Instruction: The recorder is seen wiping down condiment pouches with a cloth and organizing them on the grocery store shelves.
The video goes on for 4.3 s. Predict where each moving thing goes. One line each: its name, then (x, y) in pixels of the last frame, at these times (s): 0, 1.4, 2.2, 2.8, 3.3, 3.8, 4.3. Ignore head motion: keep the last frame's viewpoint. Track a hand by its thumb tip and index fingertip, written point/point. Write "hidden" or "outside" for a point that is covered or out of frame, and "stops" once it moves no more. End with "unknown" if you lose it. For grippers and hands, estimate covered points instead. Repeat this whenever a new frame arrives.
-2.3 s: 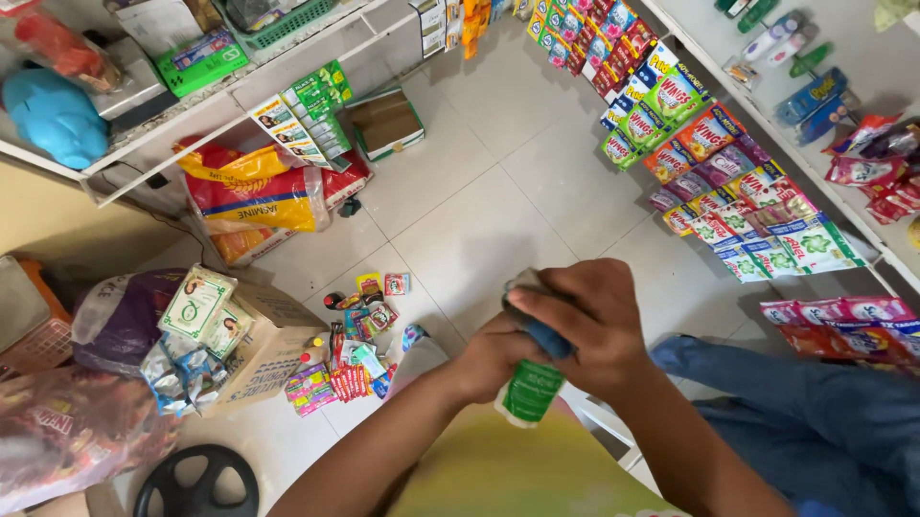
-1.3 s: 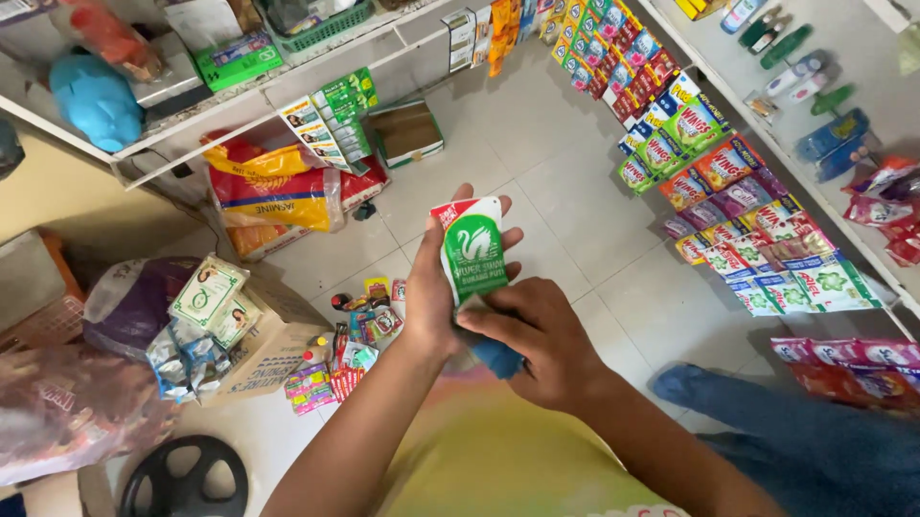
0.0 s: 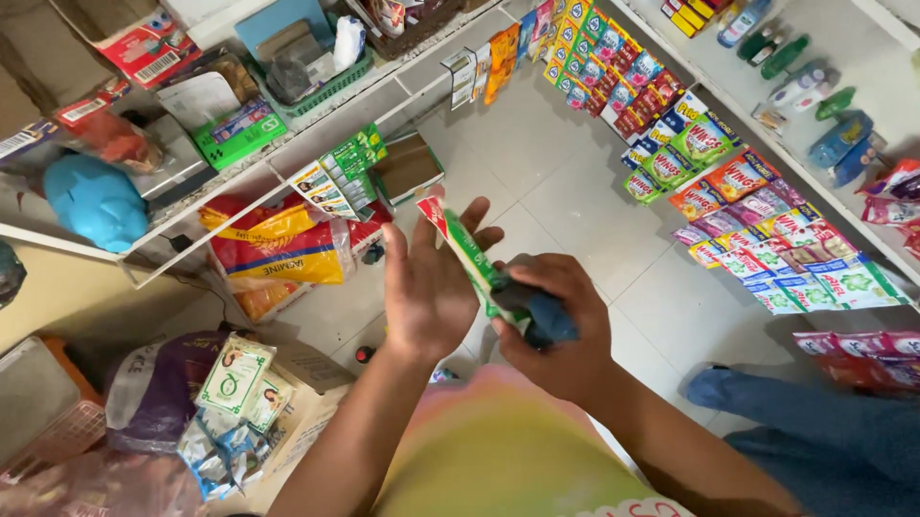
green and white Silver Swan vinegar pouch: (469, 258) (479, 269) (469, 261) (490, 268) (505, 261) (518, 277) (540, 317)
blue and grey cloth: (536, 309) (525, 344) (539, 329) (543, 354) (547, 342) (569, 290) (557, 287)
left hand: (381, 229)/(445, 187) (484, 255)/(509, 219) (480, 253)/(495, 215) (488, 245)/(520, 226) (463, 251)/(521, 240) (500, 254)/(553, 239) (542, 287)/(566, 279)
right hand: (499, 321)/(520, 270) (527, 341)/(519, 324) (543, 344)/(534, 299) (543, 355)/(533, 330) (536, 341)/(524, 299) (548, 285)/(557, 245) (561, 288)/(546, 250)

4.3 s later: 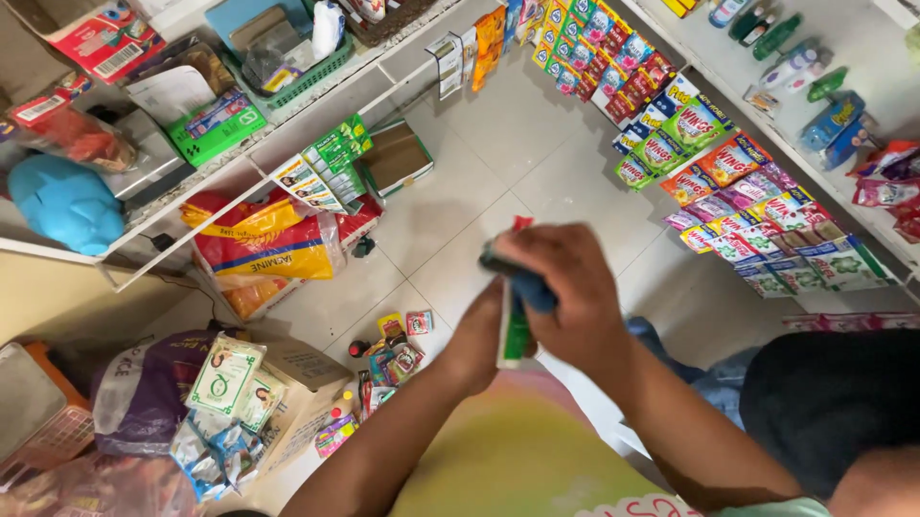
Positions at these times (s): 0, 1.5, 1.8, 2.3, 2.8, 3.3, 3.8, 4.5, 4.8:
green and white Silver Swan vinegar pouch: (513, 309) (508, 292) (519, 311) (507, 259) (516, 306) (533, 315) (519, 298) (525, 278) (531, 270)
blue and grey cloth: (522, 279) (509, 295) (534, 271) (501, 329) (534, 293) (562, 269) (531, 301) (573, 243) (599, 240)
left hand: (513, 279)/(538, 270) (505, 282)/(537, 289) (511, 272)/(542, 311) (483, 263)/(527, 277) (517, 277)/(544, 292) (537, 278)/(558, 307) (507, 270)/(543, 285) (528, 273)/(527, 246) (536, 287)/(511, 236)
right hand: (527, 279)/(508, 241) (515, 297)/(487, 261) (533, 272)/(522, 229) (491, 331)/(474, 306) (537, 290)/(523, 252) (559, 265)/(560, 230) (532, 299)/(518, 269) (556, 258)/(574, 208) (565, 252)/(588, 199)

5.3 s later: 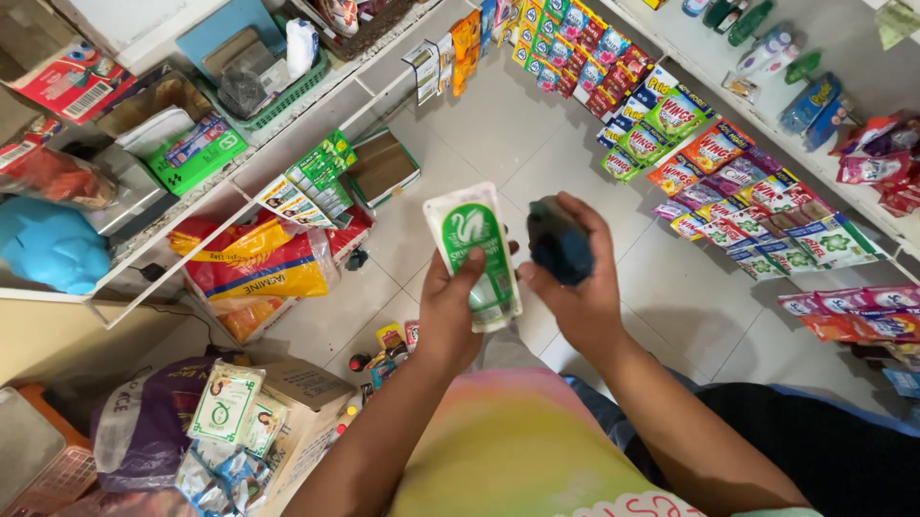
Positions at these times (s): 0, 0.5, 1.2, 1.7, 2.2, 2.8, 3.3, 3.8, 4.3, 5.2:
green and white Silver Swan vinegar pouch: (474, 257) (471, 254) (469, 264) (485, 272) (518, 300) (514, 301) (451, 255) (511, 300) (491, 295) (520, 330)
blue and grey cloth: (559, 243) (521, 286) (518, 300) (520, 289) (544, 256) (542, 264) (486, 322) (531, 248) (522, 273) (515, 289)
left hand: (480, 251)/(485, 230) (464, 245)/(478, 216) (469, 257)/(478, 223) (481, 261)/(499, 234) (508, 285)/(529, 273) (492, 276)/(520, 265) (410, 235)/(449, 205) (484, 272)/(521, 271) (486, 280)/(497, 236) (534, 337)/(547, 305)
right hand: (523, 269)/(562, 201) (514, 288)/(501, 248) (506, 304)/(507, 258) (516, 296)/(509, 246) (534, 258)/(540, 212) (541, 271)/(540, 225) (499, 328)/(472, 292) (523, 254)/(524, 215) (527, 272)/(510, 239) (523, 285)/(499, 258)

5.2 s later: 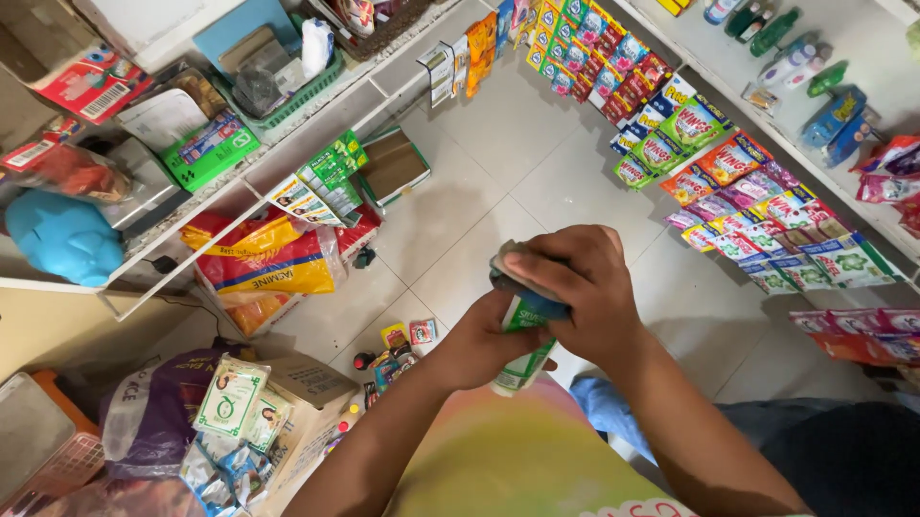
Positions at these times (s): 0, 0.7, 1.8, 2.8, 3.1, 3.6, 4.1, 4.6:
green and white Silver Swan vinegar pouch: (529, 330) (515, 310) (653, 250) (500, 276) (432, 229) (439, 228) (463, 255) (446, 252)
blue and grey cloth: (528, 290) (543, 280) (692, 284) (498, 255) (442, 339) (429, 315) (450, 263) (446, 269)
left hand: (543, 338)/(556, 306) (522, 320)/(528, 259) (630, 227)/(665, 204) (467, 245)/(523, 236) (377, 203)/(458, 194) (395, 207)/(471, 201) (414, 223)/(482, 215) (378, 223)/(467, 214)
right hand: (535, 286)/(513, 258) (548, 278)/(531, 248) (661, 288)/(690, 245) (502, 255)/(477, 223) (453, 345)/(401, 339) (434, 325)/(392, 311) (457, 260)/(411, 243) (461, 277)/(408, 252)

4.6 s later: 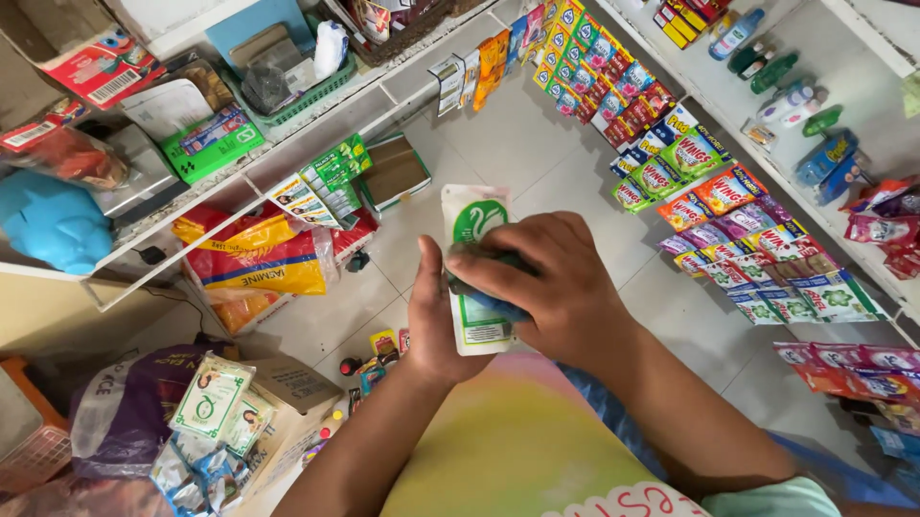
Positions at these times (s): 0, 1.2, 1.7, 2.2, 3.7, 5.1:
green and white Silver Swan vinegar pouch: (480, 269) (448, 269) (450, 277) (475, 260) (490, 257) (491, 272)
blue and grey cloth: (489, 287) (478, 310) (478, 321) (506, 305) (509, 260) (501, 221)
left hand: (415, 237)/(503, 232) (423, 273)/(477, 235) (422, 275)/(471, 231) (442, 257)/(503, 218) (449, 223)/(508, 192) (456, 243)/(507, 238)

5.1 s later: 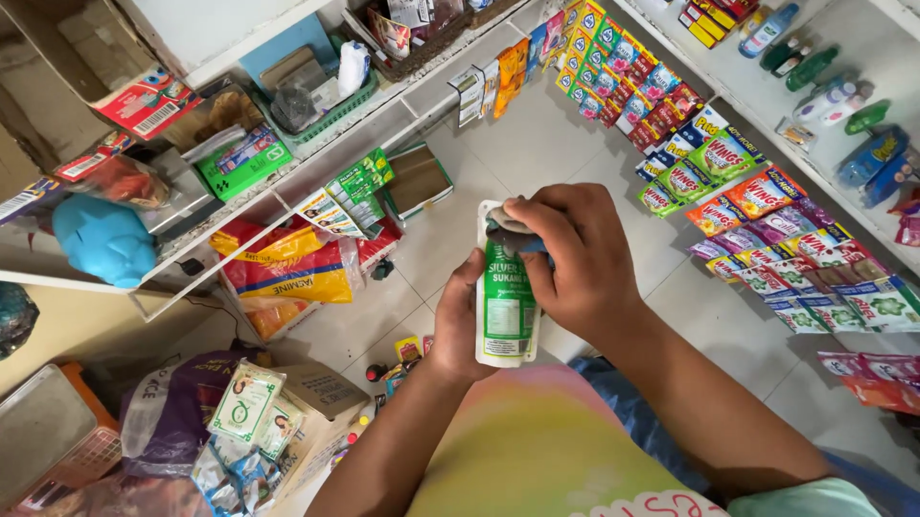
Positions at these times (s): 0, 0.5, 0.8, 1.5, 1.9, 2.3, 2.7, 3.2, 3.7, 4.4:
green and white Silver Swan vinegar pouch: (507, 283) (497, 277) (524, 298) (523, 299) (457, 250) (458, 241) (446, 236) (450, 226) (455, 230) (447, 235)
blue and grey cloth: (515, 234) (502, 290) (538, 226) (546, 224) (498, 304) (497, 305) (491, 308) (499, 301) (500, 299) (512, 289)
left hand: (473, 255)/(523, 249) (450, 242)/(517, 213) (527, 311)/(540, 244) (515, 310)/(544, 243) (415, 223)/(464, 192) (449, 235)/(476, 206) (460, 237)/(463, 206) (470, 236)/(460, 207) (472, 244)/(470, 211) (474, 245)/(454, 212)
right hand: (537, 244)/(514, 206) (517, 299)/(498, 258) (560, 240)/(530, 201) (559, 233)/(536, 200) (510, 323)/(485, 280) (490, 318)/(477, 287) (489, 316)/(483, 277) (494, 306)/(492, 271) (499, 295)/(494, 264) (508, 302)/(502, 269)

